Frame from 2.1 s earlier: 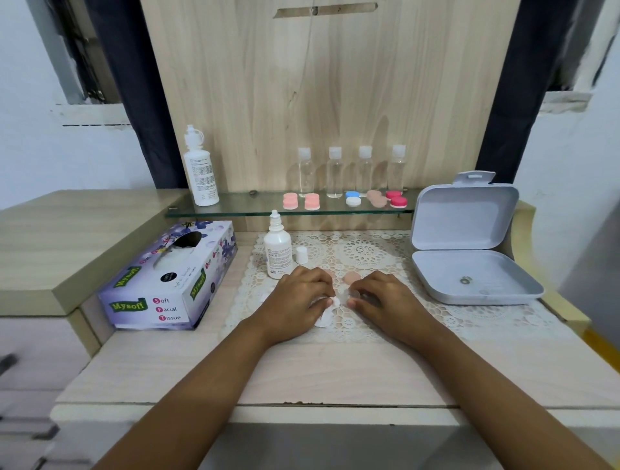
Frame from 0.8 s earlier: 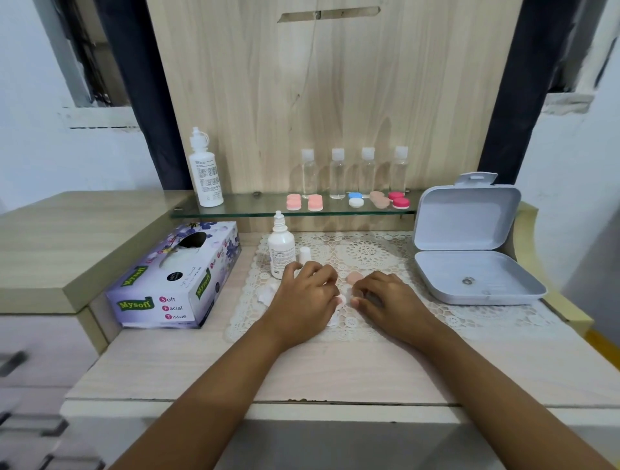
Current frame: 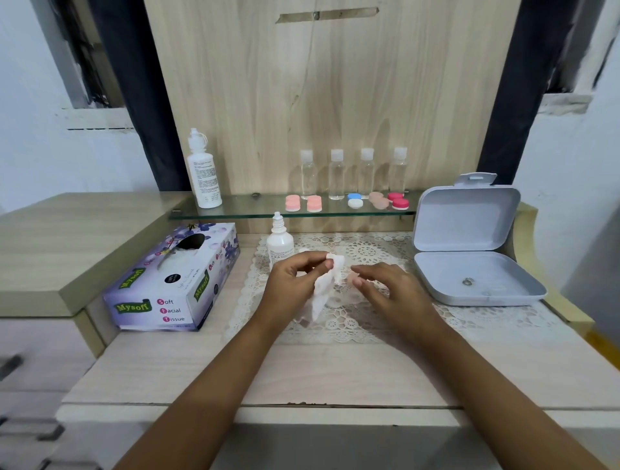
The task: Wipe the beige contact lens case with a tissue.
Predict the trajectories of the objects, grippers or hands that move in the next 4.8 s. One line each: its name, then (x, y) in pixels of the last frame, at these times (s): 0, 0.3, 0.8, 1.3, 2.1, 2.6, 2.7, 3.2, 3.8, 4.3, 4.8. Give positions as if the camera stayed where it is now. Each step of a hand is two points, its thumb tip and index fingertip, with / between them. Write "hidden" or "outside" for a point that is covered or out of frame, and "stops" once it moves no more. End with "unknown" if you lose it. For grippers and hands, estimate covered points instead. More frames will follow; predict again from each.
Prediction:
white tissue: (325, 288) (337, 302) (374, 284) (356, 295) (355, 298) (355, 297) (355, 297) (368, 300) (371, 298) (366, 311) (372, 302)
translucent contact lens case base: (345, 296) (344, 295) (344, 295) (342, 297) (343, 296) (343, 297) (343, 296) (344, 292) (345, 285) (340, 283) (346, 284)
left hand: (330, 262)/(333, 254) (340, 271)/(344, 263) (344, 298)/(337, 282) (341, 301)/(340, 289) (341, 300)/(341, 291) (341, 300)/(343, 291) (341, 301)/(342, 291) (337, 285)/(341, 288) (349, 296)/(344, 276) (341, 291)/(342, 270) (346, 296)/(343, 271)
right hand: (352, 279)/(348, 267) (345, 281)/(347, 283) (376, 279)/(367, 270) (349, 300)/(345, 295) (353, 304)/(362, 310) (350, 300)/(349, 292) (350, 298)/(350, 289) (352, 280)/(350, 278) (364, 269)/(367, 271) (351, 289)/(348, 283) (367, 273)/(363, 273)

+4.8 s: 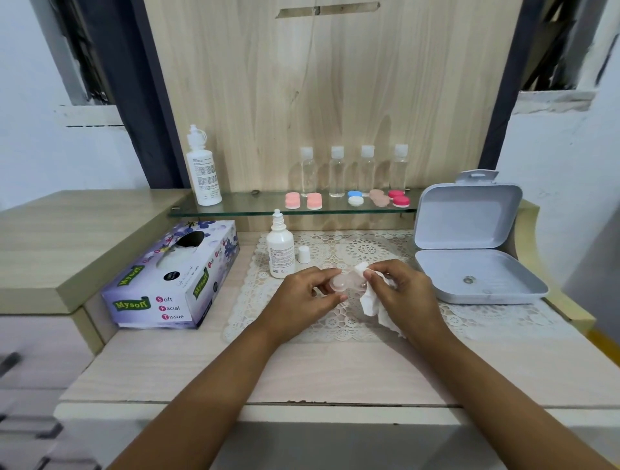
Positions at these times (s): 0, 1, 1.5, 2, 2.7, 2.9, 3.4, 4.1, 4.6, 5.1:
white tissue: (372, 300) (354, 306) (366, 302) (368, 306) (367, 300) (369, 302) (366, 298) (312, 300) (109, 368) outside
translucent contact lens case base: (347, 282) (338, 279) (342, 275) (344, 278) (335, 289) stops
left hand: (346, 294)/(344, 269) (344, 293)/(349, 273) (339, 282)/(339, 259) (341, 288)/(345, 261) (327, 290)/(326, 277) (328, 291)/(325, 273) (332, 298)/(315, 269) (250, 342)/(249, 312) outside/(12, 409) outside
right hand: (367, 271)/(364, 271) (350, 282)/(343, 278) (366, 277)/(361, 274) (357, 277)/(353, 266) (370, 301)/(359, 273) (374, 310)/(357, 284) (364, 294)/(369, 293) (315, 301)/(308, 281) (90, 382)/(78, 366) outside

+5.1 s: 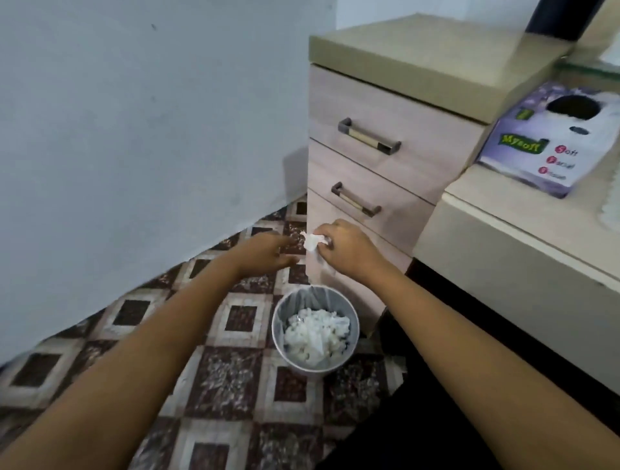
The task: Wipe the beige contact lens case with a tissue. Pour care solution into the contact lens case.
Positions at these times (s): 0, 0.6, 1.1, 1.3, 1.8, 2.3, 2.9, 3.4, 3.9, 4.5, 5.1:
white tissue: (314, 241) (314, 325) (318, 329) (318, 329) (318, 329) hidden hidden hidden hidden hidden hidden
left hand: (298, 257)/(298, 242) (297, 311)/(292, 307) (307, 254)/(302, 237) (320, 218)/(316, 195) (516, 162)/(514, 116) outside outside outside outside outside outside
right hand: (321, 241)/(313, 232) (330, 312)/(318, 298) (327, 246)/(326, 231) (344, 204)/(343, 183) (550, 151)/(545, 120) outside outside outside outside outside outside

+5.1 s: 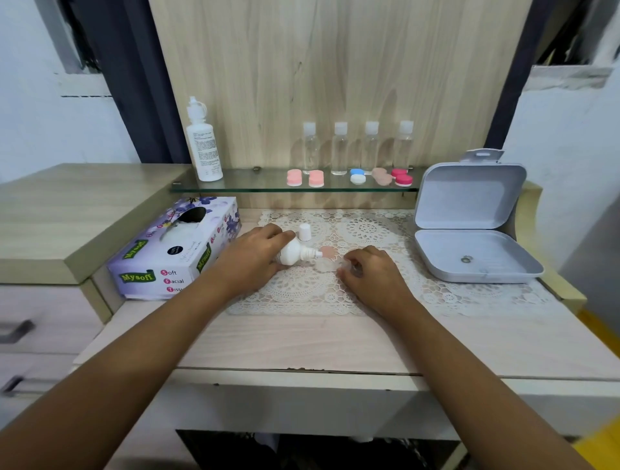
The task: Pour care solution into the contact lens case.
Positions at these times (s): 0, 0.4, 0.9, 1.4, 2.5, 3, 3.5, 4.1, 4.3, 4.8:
small white care solution bottle: (290, 251) (292, 252) (293, 251) (294, 249) (313, 246) (315, 248) (315, 249) (314, 250) (311, 247) (283, 227)
left hand: (288, 264)/(293, 229) (282, 267)/(290, 235) (280, 262)/(291, 235) (273, 257)/(293, 234) (294, 257)/(311, 230) (299, 259)/(314, 234) (298, 260)/(315, 235) (300, 265)/(311, 235) (304, 261)/(309, 226) (300, 228)/(278, 211)

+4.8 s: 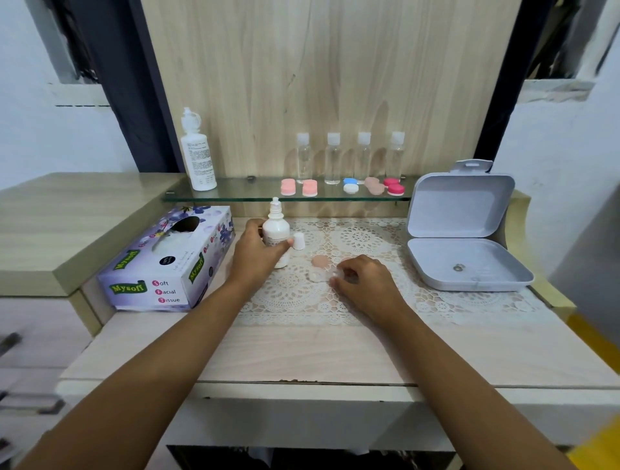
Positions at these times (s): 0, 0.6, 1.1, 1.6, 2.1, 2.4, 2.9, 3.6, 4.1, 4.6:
beige lens case cap: (321, 261) (321, 261) (320, 261) (320, 261) (316, 271) stops
left hand: (294, 237)/(272, 220) (307, 228)/(297, 207) (329, 260)/(314, 262) (324, 265)/(327, 254) (316, 279)/(325, 262) (324, 273)/(320, 251) (322, 272)/(320, 261) (320, 276)/(322, 262) (322, 274)/(320, 267) (322, 275)/(319, 268)
right hand: (332, 276)/(336, 269) (332, 277)/(335, 271) (331, 276)/(334, 270) (331, 276)/(335, 269) (331, 276)/(336, 268) (330, 276)/(336, 267) (331, 276)/(336, 267) (330, 276)/(334, 268) (331, 276)/(334, 270) (344, 257)/(345, 246)

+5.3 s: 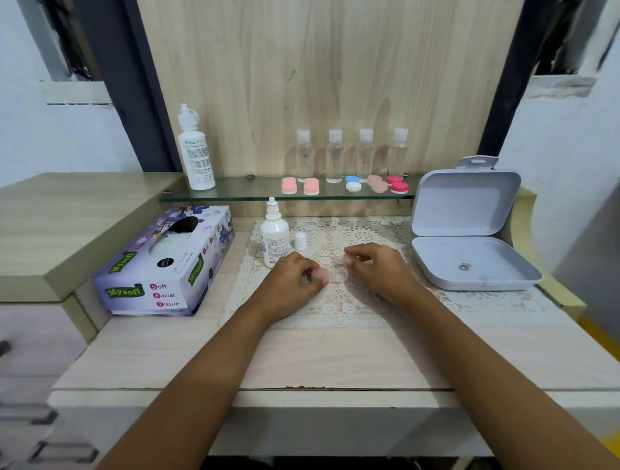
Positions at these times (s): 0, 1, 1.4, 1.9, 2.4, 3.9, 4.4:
translucent contact lens case base: (329, 276) (329, 278) (329, 278) (330, 278) (330, 278) (331, 278) (346, 249)
beige lens case cap: (320, 274) (319, 275) (320, 275) (321, 275) (321, 275) (322, 276) (338, 242)
beige lens case cap: (349, 259) (339, 272) (341, 273) (340, 273) (341, 273) (340, 275) (355, 251)
right hand: (346, 257)/(343, 247) (328, 280)/(336, 263) (332, 277)/(344, 268) (334, 276)/(334, 254) (335, 272)/(331, 257) (333, 277)/(338, 266) (348, 250)/(354, 245)

